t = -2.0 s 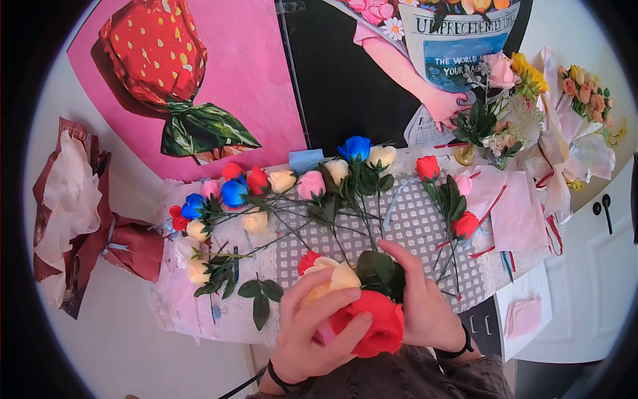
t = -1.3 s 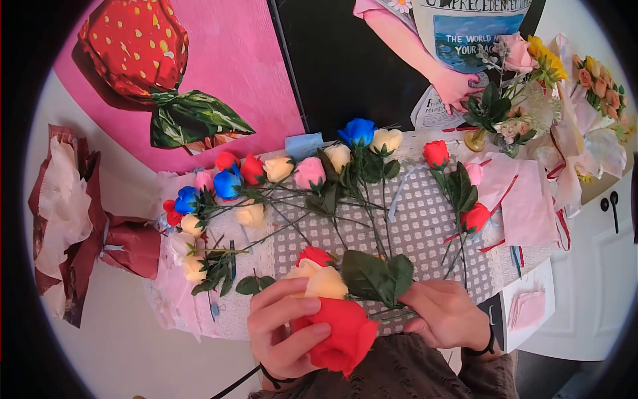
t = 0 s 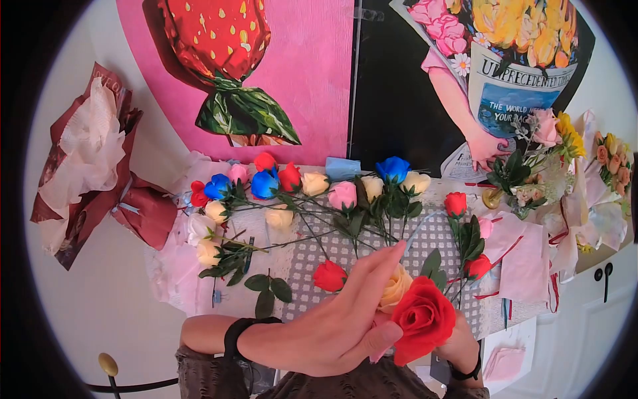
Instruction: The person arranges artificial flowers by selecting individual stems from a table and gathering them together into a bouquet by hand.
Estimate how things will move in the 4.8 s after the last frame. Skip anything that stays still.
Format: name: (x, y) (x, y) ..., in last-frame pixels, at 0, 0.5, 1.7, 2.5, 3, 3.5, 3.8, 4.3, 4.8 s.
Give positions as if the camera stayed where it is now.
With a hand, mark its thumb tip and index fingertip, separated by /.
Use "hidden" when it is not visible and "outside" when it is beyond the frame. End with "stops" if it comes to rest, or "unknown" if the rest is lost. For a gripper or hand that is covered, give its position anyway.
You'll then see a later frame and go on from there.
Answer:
bouquet of artificial roses: (411, 311) (484, 279) (511, 239) (511, 240) (488, 233) (497, 232) (510, 231) (525, 255) (503, 271)
pink rose stem: (342, 196) (342, 196) (342, 196) (361, 179) (372, 169) (437, 158) (433, 137) (388, 211) (435, 219)
left hand: (393, 323)/(396, 243) (315, 244)/(320, 203) (385, 219)/(390, 214) (389, 193)/(374, 194) (366, 231)/(357, 235) (396, 208)/(411, 180) (424, 227)/(432, 219) (406, 264)/(407, 252) (431, 281)/(440, 275)
right hand: (415, 327)/(424, 316) (466, 311)/(464, 292) (494, 278)/(478, 302) (488, 279)/(472, 304) (460, 280)/(444, 302) (469, 276)/(451, 299) (476, 277)/(457, 297) (478, 286)/(457, 300) (456, 300)/(436, 305)

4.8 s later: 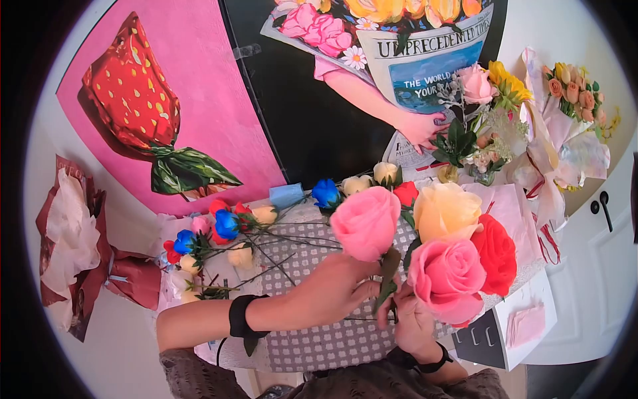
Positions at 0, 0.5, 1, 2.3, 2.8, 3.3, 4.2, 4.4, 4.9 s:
bouquet of artificial roses: (459, 254) (442, 217) (437, 217) (486, 237) (457, 239) (440, 235) (464, 277) (455, 311) (421, 330)
pink rose stem: (365, 222) (381, 196) (410, 187) (477, 203) (444, 198) (425, 202) (436, 258) (409, 298) (375, 327)
left hand: (373, 286)/(382, 277) (387, 280)/(391, 262) (391, 296)/(393, 253) (373, 365)/(369, 336) (381, 358)/(364, 336) (372, 351)/(365, 325) (356, 344)/(353, 318) (318, 371)/(311, 302) (354, 376)/(392, 290)
right hand: (407, 299)/(394, 306) (418, 276)/(389, 272) (418, 274)/(399, 296) (443, 300)/(411, 326) (422, 309)/(396, 333) (406, 307)/(385, 328) (406, 307)/(400, 313) (436, 297)/(434, 286) (419, 329)/(413, 309)

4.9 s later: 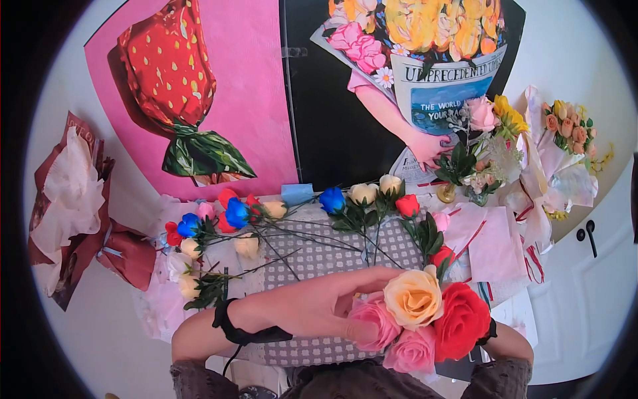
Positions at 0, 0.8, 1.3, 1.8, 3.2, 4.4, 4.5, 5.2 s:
bouquet of artificial roses: (424, 319) (432, 314) (444, 329) (453, 313) (472, 235) (503, 249) (504, 248) (428, 306)
pink rose stem: (373, 323) (392, 335) (408, 345) (418, 331) (453, 240) (490, 242) (491, 243) (389, 338)
pink rose stem: (441, 221) (441, 221) (441, 221) (441, 221) hidden (452, 221) (451, 189) (365, 275)
cream rose stem: (363, 194) (363, 194) (363, 194) (363, 194) (337, 182) (363, 200) stops
left hand: (377, 348)/(407, 274) (395, 351)/(416, 254) (336, 219)/(334, 216) (367, 222)/(352, 226) (361, 219)/(354, 219) (425, 267)/(413, 270) (423, 254)/(417, 259) (393, 302)/(401, 288)
right hand: (415, 325)/(411, 306) (426, 319)/(422, 292) (418, 299)/(412, 278) (434, 296)/(430, 278) (442, 277)/(443, 282) (476, 286)/(469, 304) (473, 285)/(463, 296) (451, 290)/(447, 276)

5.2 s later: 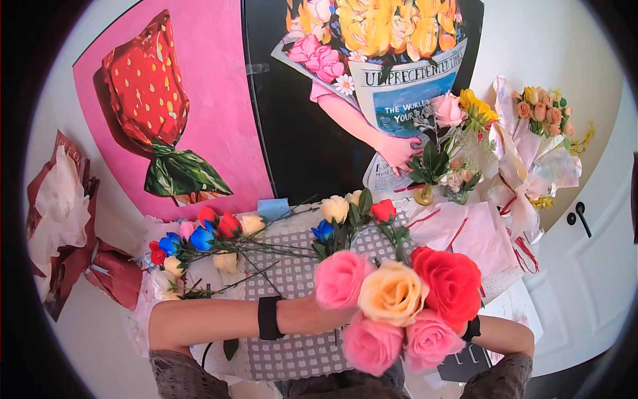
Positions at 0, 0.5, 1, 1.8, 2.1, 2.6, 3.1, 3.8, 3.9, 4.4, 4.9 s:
bouquet of artificial roses: (411, 307) (426, 318) (453, 265) (454, 266) (444, 245) (419, 220) (405, 241) (420, 246) (425, 260) (438, 293) (434, 305)
pink rose stem: (373, 343) (406, 370) (466, 298) (452, 303) (458, 263) (451, 215) (436, 239) (432, 259) (442, 282) (442, 338) (435, 352)
pink rose stem: (342, 280) (359, 286) (423, 341) (368, 261) (385, 248) (381, 218) (387, 265) (385, 271) (388, 291) (384, 324) (383, 343)
left hand: (372, 305)/(378, 290) (385, 303)/(388, 288) (399, 304)/(405, 292) (399, 291)/(401, 276) (384, 289)/(387, 278) (373, 291)/(383, 276) (396, 337)/(390, 302) (390, 281)/(429, 225) (398, 298)/(438, 232) (413, 328)/(443, 230) (422, 309)/(426, 243)
right hand: (434, 288)/(428, 274) (420, 287)/(416, 278) (415, 292)/(411, 287) (408, 300)/(408, 299) (412, 285)/(398, 301) (405, 282)/(400, 294) (394, 286)/(385, 274) (394, 287)/(392, 268) (409, 291)/(409, 271) (417, 286)/(413, 264) (429, 272)/(417, 256)

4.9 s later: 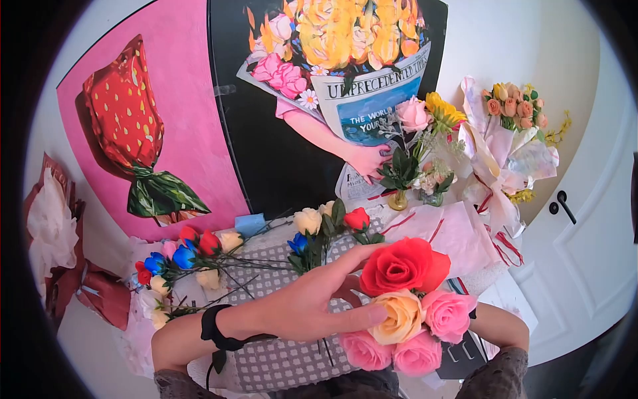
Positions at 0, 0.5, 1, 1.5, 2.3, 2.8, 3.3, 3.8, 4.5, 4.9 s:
bouquet of artificial roses: (407, 307) (482, 293) (484, 263) (478, 251) (467, 291) (478, 281) (457, 281) (438, 314) (412, 339) (379, 324)
pink rose stem: (417, 353) (500, 333) (506, 288) (505, 269) (493, 327) (511, 308) (502, 297) (472, 354) hidden hidden
pink rose stem: (366, 348) (454, 332) (466, 291) (467, 271) (448, 334) (469, 328) (463, 332) (419, 373) hidden hidden
red rose stem: hidden (400, 262) (400, 262) (401, 262) (393, 265) (410, 264) (414, 299) (386, 328) (338, 309) (344, 320)
left hand: (384, 312)/(389, 248) (351, 253)/(348, 249) (391, 267)/(369, 271) (402, 281)/(384, 276) (402, 270)/(399, 250) (414, 284)/(410, 253) (405, 298)/(413, 275) (400, 341)/(408, 247) (360, 338)/(381, 253) (398, 305)/(407, 240)
right hand: (401, 276)/(390, 261) (394, 309)/(391, 290) (399, 314)/(395, 296) (398, 315)/(395, 298) (400, 308)/(398, 289) (400, 307)/(398, 289) (401, 300)/(400, 281) (408, 298)/(407, 278) (404, 313)/(398, 294) (395, 310)/(388, 287)

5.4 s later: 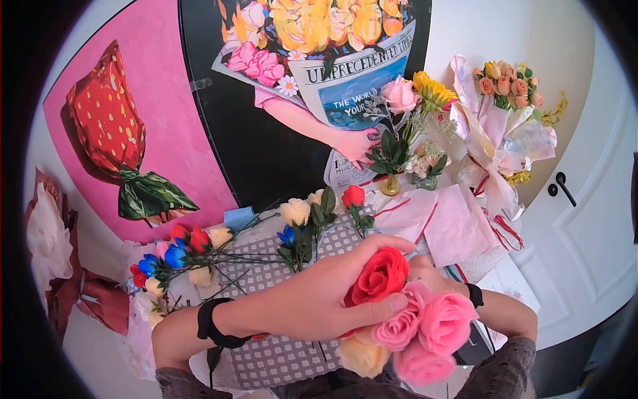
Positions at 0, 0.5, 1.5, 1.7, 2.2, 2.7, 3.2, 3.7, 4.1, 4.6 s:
bouquet of artificial roses: (404, 314) (411, 315) (422, 308) (426, 315) (418, 316) (434, 306) (433, 266) (418, 297) (420, 282) (419, 271)
red rose stem: (340, 326) (347, 335) (369, 344) (372, 356) (369, 349) (388, 340) (415, 298) (379, 336) (385, 320) (387, 289)
left hand: (397, 305)/(408, 247) (393, 332)/(397, 261) (411, 328)/(424, 244) (412, 340)/(431, 266) (400, 330)/(422, 270) (436, 304)/(430, 261) (349, 193)/(396, 211) (402, 283)/(405, 222) (401, 272)/(390, 222) (408, 330)/(416, 286)
right hand: (389, 299)/(389, 285) (386, 302)/(379, 284) (379, 295)/(372, 276) (378, 296)/(370, 277) (384, 301)/(372, 280) (398, 303)/(381, 287) (438, 269)/(413, 283) (412, 287)/(392, 282) (405, 286)/(402, 242) (427, 290)/(423, 250)

